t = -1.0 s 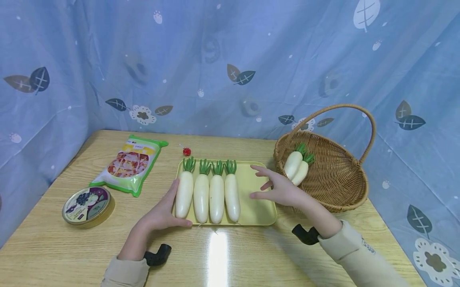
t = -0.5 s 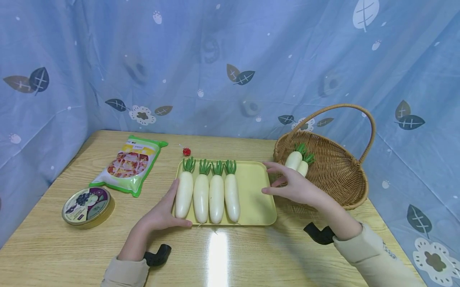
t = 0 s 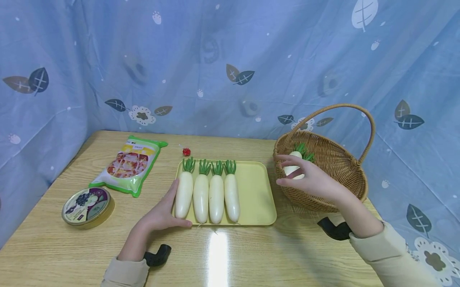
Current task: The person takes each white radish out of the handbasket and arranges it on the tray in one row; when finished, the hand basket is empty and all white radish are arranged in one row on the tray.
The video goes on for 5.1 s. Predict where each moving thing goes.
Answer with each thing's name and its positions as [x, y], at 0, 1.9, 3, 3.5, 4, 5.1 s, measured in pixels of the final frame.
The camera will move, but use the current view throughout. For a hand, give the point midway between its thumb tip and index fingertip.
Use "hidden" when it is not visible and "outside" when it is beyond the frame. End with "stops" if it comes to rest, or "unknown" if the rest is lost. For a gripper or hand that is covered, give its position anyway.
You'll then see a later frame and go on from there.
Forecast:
right hand: [279, 169] [297, 146] [292, 154] [290, 156] [290, 156] [297, 146]

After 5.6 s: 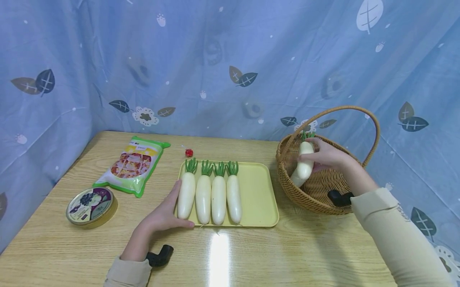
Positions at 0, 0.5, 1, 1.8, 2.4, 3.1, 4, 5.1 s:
white radish with green top: [306, 159] [310, 162] [315, 169] [324, 181] [320, 196] [298, 204] [269, 203] [252, 198]
right hand: [305, 148] [308, 151] [314, 156] [325, 167] [319, 183] [296, 192] [267, 193] [249, 190]

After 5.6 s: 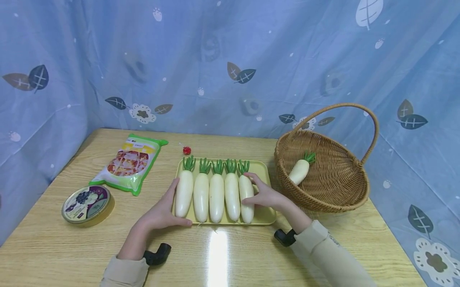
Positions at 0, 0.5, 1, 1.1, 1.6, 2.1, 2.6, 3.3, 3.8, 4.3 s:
right hand: [245, 188] [241, 189] [240, 188] [241, 188] [243, 187] [246, 186] [254, 185] [277, 177] [291, 167] [305, 153]

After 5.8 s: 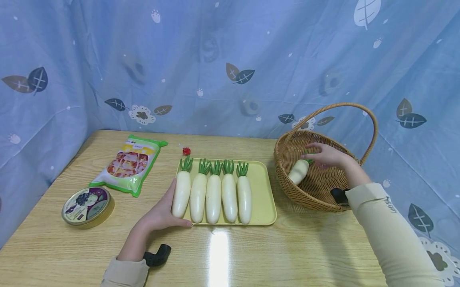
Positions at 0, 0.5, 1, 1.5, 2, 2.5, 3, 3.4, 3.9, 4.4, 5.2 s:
white radish with green top: [299, 171] [299, 171] [299, 171] [298, 171] [300, 171] [300, 167] [306, 160] [313, 161] [316, 168] [319, 180] [307, 196]
right hand: [306, 152] [304, 160] [302, 164] [299, 165] [300, 165] [300, 158] [307, 150] [313, 149] [314, 156] [315, 167] [302, 182]

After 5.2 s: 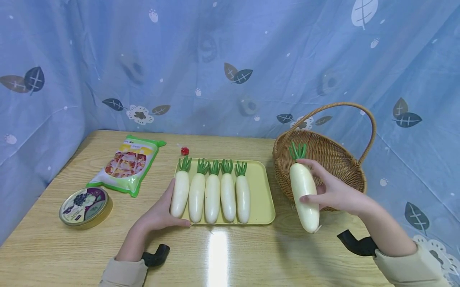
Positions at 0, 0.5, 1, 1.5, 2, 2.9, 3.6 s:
white radish with green top: [305, 195] [290, 205] [277, 207] [267, 206] [261, 201] [258, 196] [256, 195]
right hand: [301, 181] [285, 190] [272, 194] [264, 193] [259, 189] [255, 184] [253, 186]

